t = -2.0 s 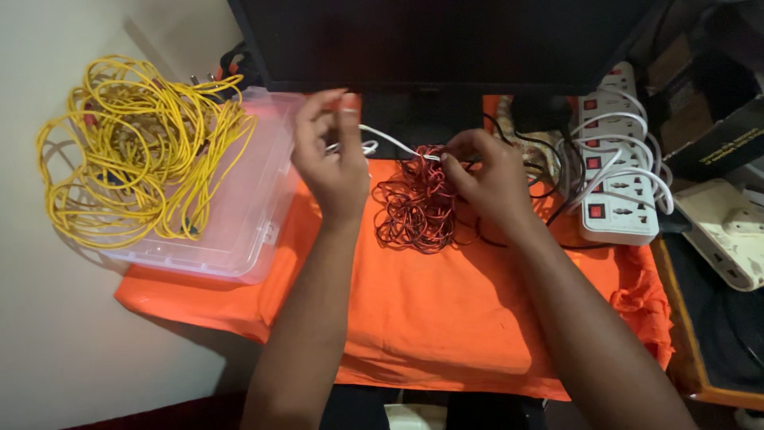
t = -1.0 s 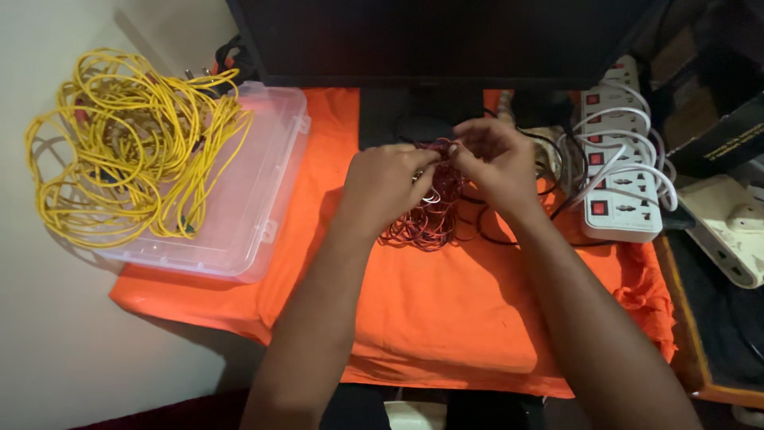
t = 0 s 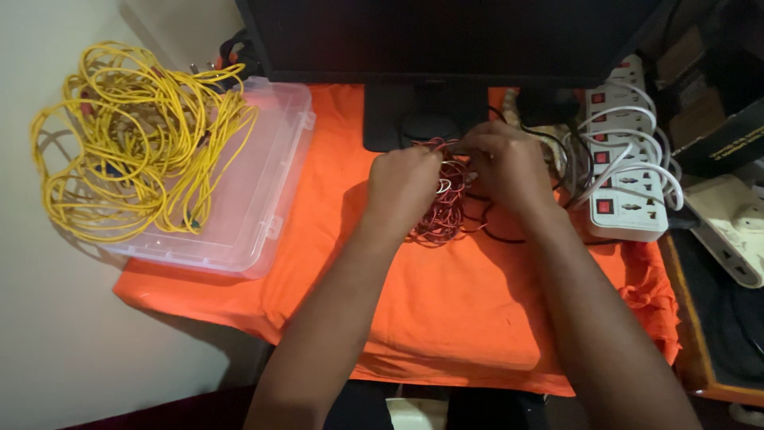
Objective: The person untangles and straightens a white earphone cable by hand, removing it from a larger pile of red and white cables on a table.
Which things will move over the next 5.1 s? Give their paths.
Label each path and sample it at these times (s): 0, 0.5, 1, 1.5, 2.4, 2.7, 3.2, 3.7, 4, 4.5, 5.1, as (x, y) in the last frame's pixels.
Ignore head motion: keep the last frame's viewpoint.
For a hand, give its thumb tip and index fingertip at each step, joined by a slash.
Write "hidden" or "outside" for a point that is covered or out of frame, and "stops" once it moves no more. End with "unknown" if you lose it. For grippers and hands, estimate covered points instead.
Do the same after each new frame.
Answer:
white wired earphones: (442, 183) (458, 143) (442, 126) (458, 129) (406, 113) (395, 114) (381, 114) (375, 114) (364, 116) (368, 122) (370, 121)
left hand: (428, 165)/(429, 166) (445, 129)/(444, 117) (427, 120)/(427, 110) (437, 125)/(427, 116) (379, 102)/(370, 115) (363, 104)/(357, 113) (344, 105)/(343, 111) (329, 102)/(329, 111) (329, 99)/(327, 107) (330, 102)/(328, 111) (336, 102)/(337, 110)
right hand: (475, 149)/(463, 144) (477, 151)/(476, 132) (474, 132)/(472, 113) (526, 99)/(514, 108) (452, 140)/(458, 129) (444, 151)/(439, 150) (453, 157)/(453, 124) (462, 144)/(454, 114) (463, 146)/(455, 125) (440, 163)/(447, 155) (428, 176)/(424, 163)

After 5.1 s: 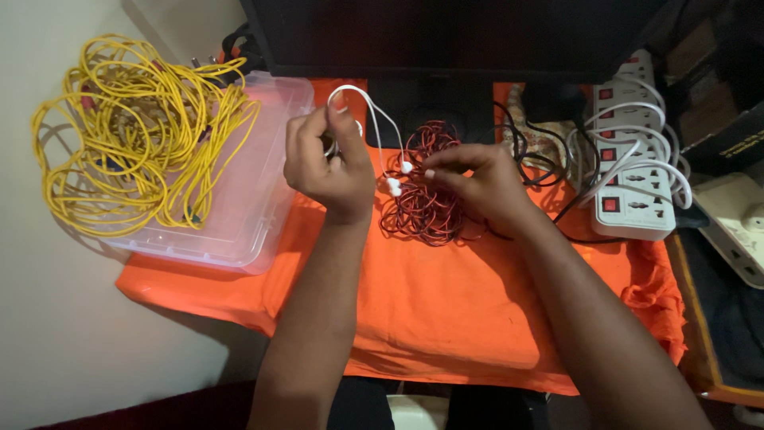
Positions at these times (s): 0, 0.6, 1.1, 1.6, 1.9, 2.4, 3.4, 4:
white wired earphones: (371, 119) (424, 138) (416, 119) (430, 126) (441, 242) (478, 271) (504, 279) (443, 260)
left hand: (337, 100)/(338, 108) (419, 113)/(403, 122) (388, 102)/(379, 108) (392, 101)/(378, 117) (408, 191)/(416, 204) (444, 247)/(436, 258) (536, 183)/(495, 205) (413, 232)/(414, 210)
right hand: (430, 175)/(426, 162) (443, 161)/(449, 115) (451, 150)/(441, 137) (463, 181)/(448, 166) (572, 266)/(569, 251) (594, 302)/(604, 273) (593, 318)/(571, 305) (592, 286)/(594, 273)

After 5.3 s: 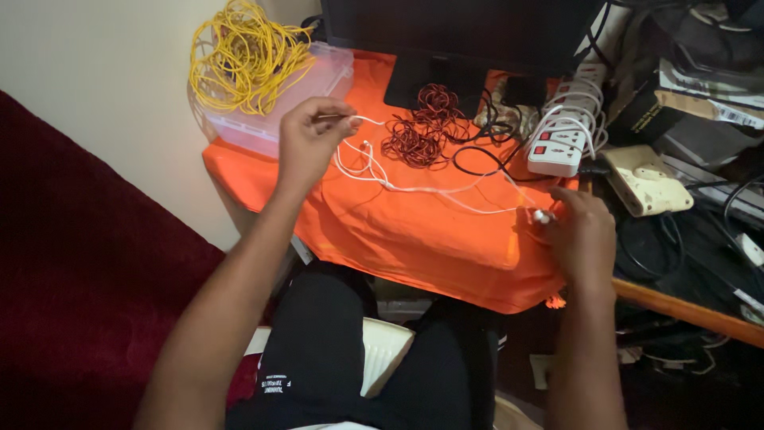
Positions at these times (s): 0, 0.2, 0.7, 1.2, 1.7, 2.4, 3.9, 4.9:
white wired earphones: (400, 185) (400, 192) (419, 190) (443, 203) (446, 204) (442, 204) (457, 235) (433, 192)
left hand: (351, 120)/(346, 108) (375, 124)/(370, 113) (429, 145)/(428, 134) (413, 204)/(415, 192) (419, 216)/(408, 212) (416, 219)/(419, 213) (440, 236)/(450, 250) (410, 156)/(433, 177)
right hand: (545, 218)/(553, 191) (532, 232)/(535, 187) (433, 224)/(425, 189) (537, 179)/(537, 171) (511, 198)/(520, 179) (430, 230)/(432, 210) (465, 224)/(456, 215) (433, 193)/(426, 189)

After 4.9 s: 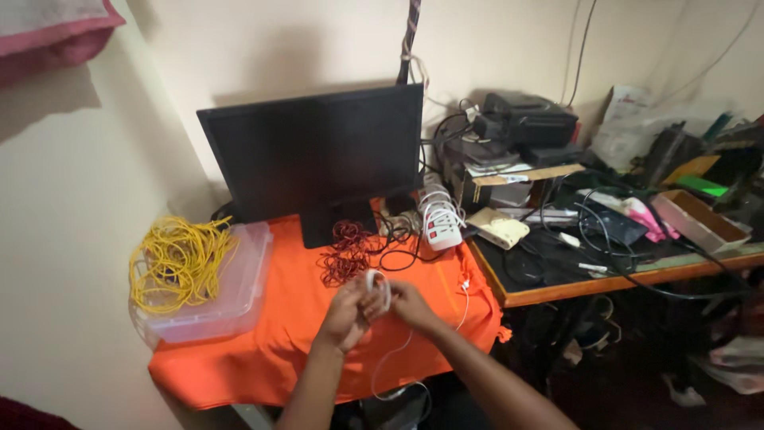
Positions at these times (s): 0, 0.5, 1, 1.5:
white wired earphones: (381, 290) (375, 293) (350, 283) (357, 270)
left hand: (358, 270)/(379, 277) (366, 288)/(378, 306) (341, 267)/(352, 275) (327, 258)/(350, 270)
right hand: (379, 293)/(372, 294) (386, 282)/(387, 290) (358, 304)/(356, 310) (367, 287)/(360, 290)

